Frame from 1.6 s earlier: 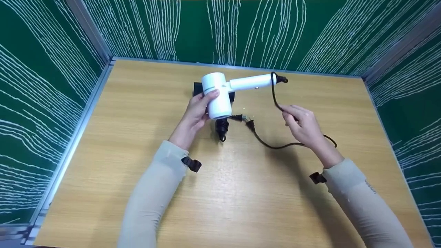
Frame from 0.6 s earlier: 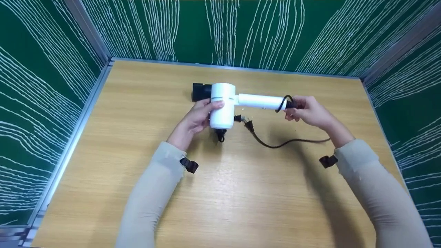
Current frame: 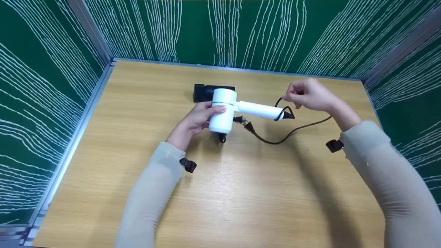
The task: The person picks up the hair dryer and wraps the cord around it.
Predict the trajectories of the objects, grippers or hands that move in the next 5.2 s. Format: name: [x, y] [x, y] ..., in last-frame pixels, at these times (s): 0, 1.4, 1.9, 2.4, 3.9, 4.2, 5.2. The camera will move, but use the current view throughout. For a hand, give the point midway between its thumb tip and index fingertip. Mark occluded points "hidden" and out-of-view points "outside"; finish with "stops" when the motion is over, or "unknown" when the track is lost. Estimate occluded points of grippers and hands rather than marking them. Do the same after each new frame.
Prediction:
white hair dryer with black cord: [236, 108] [234, 95] [236, 92] [239, 95] [245, 105] [245, 108] [239, 102]
left hand: [234, 105] [230, 95] [232, 93] [236, 95] [240, 102] [241, 105] [237, 99]
right hand: [293, 98] [282, 110] [281, 115] [275, 125] [288, 114] [291, 103] [289, 99]

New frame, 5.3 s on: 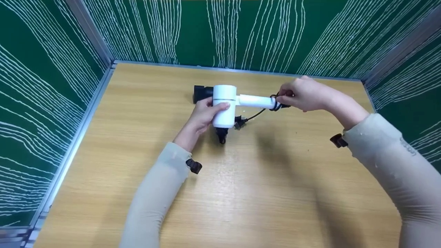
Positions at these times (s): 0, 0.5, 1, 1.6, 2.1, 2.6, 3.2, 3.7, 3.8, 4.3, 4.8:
white hair dryer with black cord: [238, 102] [235, 95] [235, 94] [239, 100] [240, 102] [243, 108] [243, 110] [238, 103] [237, 103] [235, 96] [236, 97]
right hand: [286, 101] [283, 114] [273, 122] [269, 128] [271, 124] unknown

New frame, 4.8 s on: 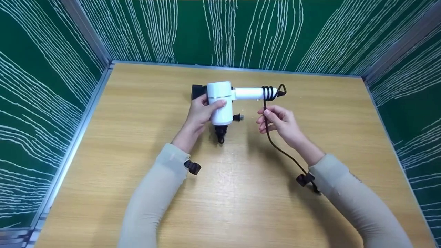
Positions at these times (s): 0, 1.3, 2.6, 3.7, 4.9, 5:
white hair dryer with black cord: [234, 96] [232, 85] [235, 90] [227, 87] [234, 95] [234, 97]
left hand: [231, 97] [228, 86] [229, 90] [223, 89] [227, 95] [228, 96]
right hand: [269, 111] [266, 138] [269, 118] [253, 147] [271, 119] [272, 115]

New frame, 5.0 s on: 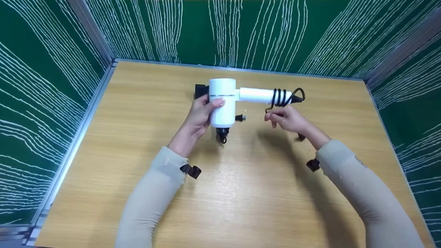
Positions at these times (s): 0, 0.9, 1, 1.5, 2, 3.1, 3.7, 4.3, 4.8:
white hair dryer with black cord: [238, 97] [239, 110] [239, 110] [235, 104] [234, 101] [239, 101] [242, 101] [242, 110] [241, 107]
left hand: [232, 96] [235, 106] [235, 106] [232, 102] [230, 100] [235, 100] [235, 101] [238, 108] [237, 104]
right hand: [275, 116] [288, 82] [286, 81] [279, 93] [275, 115] [269, 122] [274, 116] [284, 97] [278, 88]

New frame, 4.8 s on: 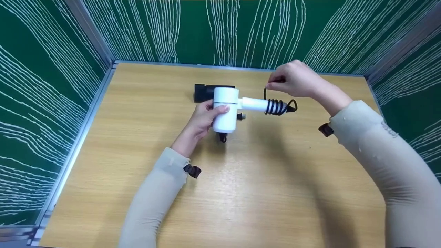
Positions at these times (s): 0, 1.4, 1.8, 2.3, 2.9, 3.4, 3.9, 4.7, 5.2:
white hair dryer with black cord: [240, 105] [238, 102] [237, 102] [238, 103] [238, 104] [238, 106] [239, 104] [243, 106] [245, 115]
left hand: [236, 103] [234, 99] [233, 100] [233, 102] [234, 103] [233, 104] [234, 102] [238, 103] [241, 111]
right hand: [276, 86] [268, 113] [262, 123] [263, 121] [265, 117] [266, 117] [264, 122] [267, 123] [273, 126]

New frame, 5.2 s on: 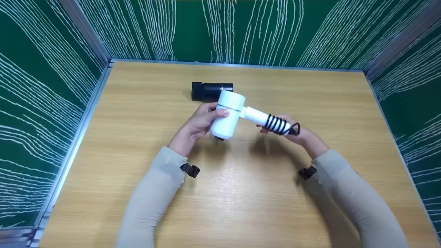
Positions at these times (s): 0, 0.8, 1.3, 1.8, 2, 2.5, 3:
white hair dryer with black cord: [243, 113] [240, 123] [239, 120] [244, 120] [246, 121] [264, 110] [286, 99]
left hand: [239, 109] [240, 114] [241, 110] [245, 111] [247, 112] [242, 90] [213, 101]
right hand: [271, 124] [267, 127] [263, 128] [261, 131] [262, 132] [277, 123] [295, 110]

